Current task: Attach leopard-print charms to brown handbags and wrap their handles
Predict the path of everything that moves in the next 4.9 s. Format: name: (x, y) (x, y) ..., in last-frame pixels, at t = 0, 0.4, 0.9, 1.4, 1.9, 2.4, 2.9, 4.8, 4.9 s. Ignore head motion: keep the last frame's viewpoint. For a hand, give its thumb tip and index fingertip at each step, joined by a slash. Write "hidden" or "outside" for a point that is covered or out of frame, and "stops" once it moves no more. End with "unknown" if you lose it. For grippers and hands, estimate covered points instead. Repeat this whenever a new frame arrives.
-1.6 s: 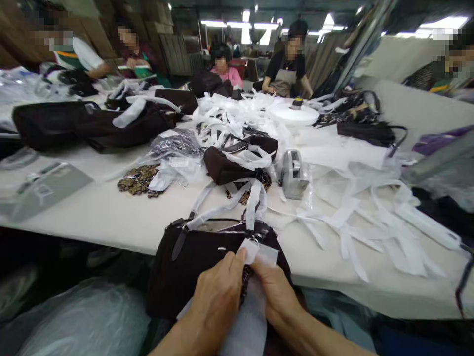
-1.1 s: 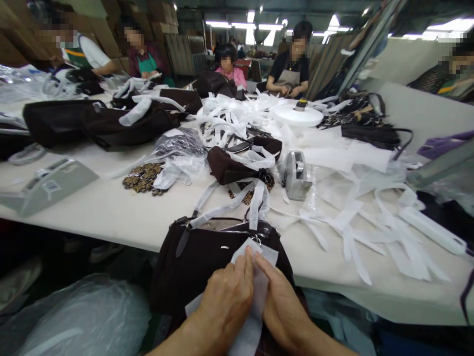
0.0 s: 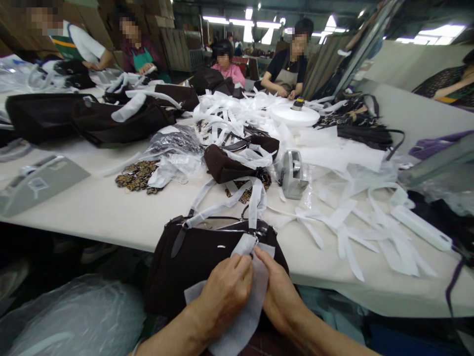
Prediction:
dark brown handbag: (211, 262) (211, 262) (211, 262) (211, 262) (211, 262) (211, 262) (211, 262) (219, 255) (215, 254)
white wrapping sheet: (244, 297) (246, 296) (231, 293) (235, 292) (227, 292) (227, 293) (232, 263) (235, 256) (233, 259)
left hand: (245, 273)/(252, 272) (246, 278)/(255, 269) (206, 301)/(204, 301) (250, 257)/(249, 255) (248, 257)/(249, 255) (248, 264)/(249, 260) (242, 266)/(238, 253) (241, 247)/(234, 251) (240, 247)/(234, 250)
right hand: (254, 249)/(251, 255) (247, 248)/(248, 253) (245, 243)/(242, 247) (248, 242)/(240, 245) (266, 279)/(249, 276) (241, 266)/(237, 243) (240, 258)/(243, 244) (303, 186)/(308, 192) (299, 193)/(306, 199)

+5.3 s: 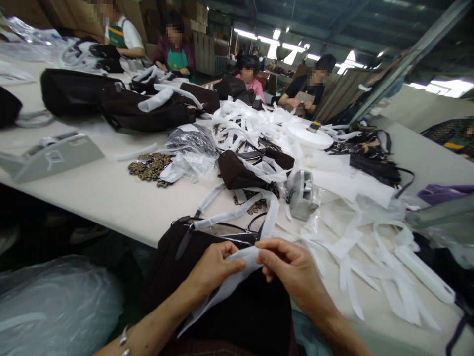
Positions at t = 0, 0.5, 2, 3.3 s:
dark brown handbag: (221, 277) (212, 280) (211, 284) (216, 299)
white wrapping sheet: (230, 279) (226, 292) (223, 283) (208, 303)
left hand: (248, 263)/(239, 263) (246, 264)/(240, 269) (244, 261)/(236, 256) (213, 283)/(215, 283)
right hand: (261, 251)/(258, 244) (247, 256)/(252, 253) (250, 268)/(249, 246) (242, 274)/(223, 252)

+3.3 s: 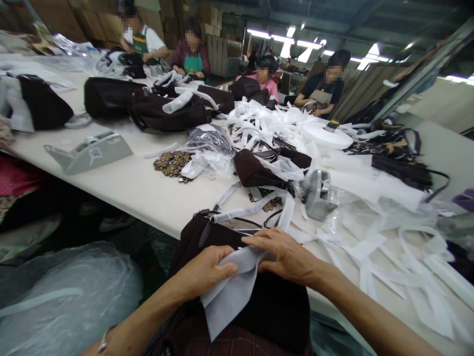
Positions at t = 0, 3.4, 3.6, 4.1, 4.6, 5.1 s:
dark brown handbag: (241, 282) (240, 272) (241, 279) (224, 273) stops
white wrapping sheet: (231, 287) (240, 270) (239, 271) (235, 264) (237, 264) (232, 274)
left hand: (236, 269)/(237, 270) (233, 284)/(228, 281) (232, 285)/(227, 279) (236, 279)/(231, 283) (230, 281)/(230, 285) (229, 281)/(229, 277)
right hand: (261, 264)/(244, 242) (335, 214)/(337, 221) (315, 225)/(313, 222) (234, 266)/(245, 273) (235, 267)/(248, 277) (246, 290)/(260, 298)

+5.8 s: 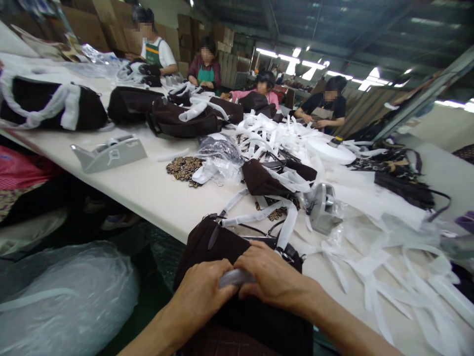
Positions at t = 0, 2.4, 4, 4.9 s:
dark brown handbag: (237, 269) (195, 68) (188, 91) (188, 91)
white wrapping sheet: (236, 279) (194, 58) hidden hidden
dark brown handbag: (277, 180) (277, 180) (265, 269) (262, 258)
white-wrapped shoulder strap: hidden hidden (265, 185) (257, 194)
left hand: (231, 286)/(233, 281) (215, 97)/(206, 101) (241, 300)/(234, 301) (237, 249)/(247, 232)
right hand: (240, 292)/(238, 273) (292, 206)/(288, 209) (315, 236)/(312, 229) (255, 184)/(250, 182)

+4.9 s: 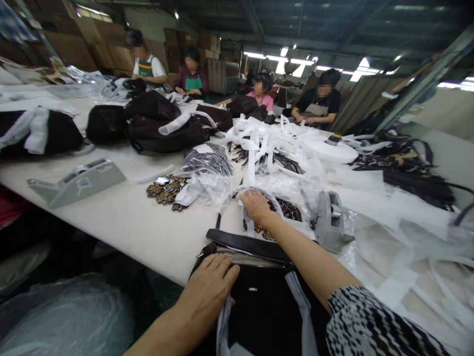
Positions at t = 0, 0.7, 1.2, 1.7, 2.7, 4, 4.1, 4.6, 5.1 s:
dark brown handbag: (259, 302) (269, 320) (271, 322) (274, 326) (274, 330) outside outside outside (271, 336)
white-wrapped shoulder strap: (250, 213) (258, 214) (244, 227) (253, 233) (255, 244) (265, 293) (261, 284) hidden hidden
left hand: (226, 295)/(238, 270) (248, 294)/(249, 291) (248, 305)/(252, 290) (248, 290)/(263, 269) (251, 312)/(255, 274) (274, 329)/(282, 316) (284, 346)/(290, 339) outside (257, 264)/(249, 257)
right hand: (247, 202)/(241, 199) (268, 216)/(251, 204) (253, 235)/(237, 217) (257, 234)/(247, 218) (261, 242)/(250, 228) (287, 298)/(250, 273) (274, 288)/(246, 271) (282, 336)/(274, 336) (263, 236)/(260, 239)

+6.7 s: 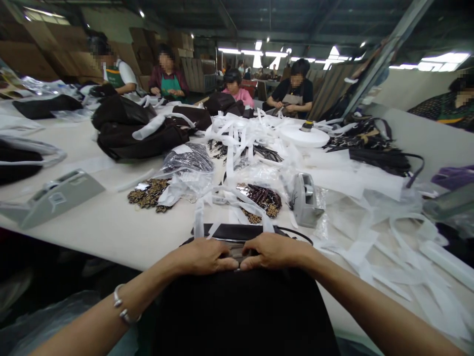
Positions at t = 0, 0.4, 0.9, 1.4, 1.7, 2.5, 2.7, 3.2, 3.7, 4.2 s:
dark brown handbag: (243, 302) (235, 281) (239, 280) (243, 273) (240, 275) (235, 280) (234, 281) (231, 285) (229, 289) (229, 304)
leopard-print charm: hidden hidden hidden hidden hidden hidden hidden (274, 209) (280, 206) (272, 238)
left hand: (235, 263)/(228, 265) (224, 231)/(220, 233) (245, 240)/(240, 232) (253, 258)/(256, 262) (249, 262)/(248, 264) (250, 256)/(254, 242) (250, 292)/(258, 258) (247, 290)/(255, 265) (242, 268)/(251, 260) (256, 247)/(257, 219)
right hand: (244, 270)/(243, 256) (240, 222)/(240, 223) (274, 226)/(271, 219) (273, 229)/(271, 226) (273, 234)/(269, 234) (266, 260)/(265, 264) (281, 215)/(281, 220) (274, 208)/(275, 202) (281, 199)/(286, 196) (280, 238)/(268, 214)

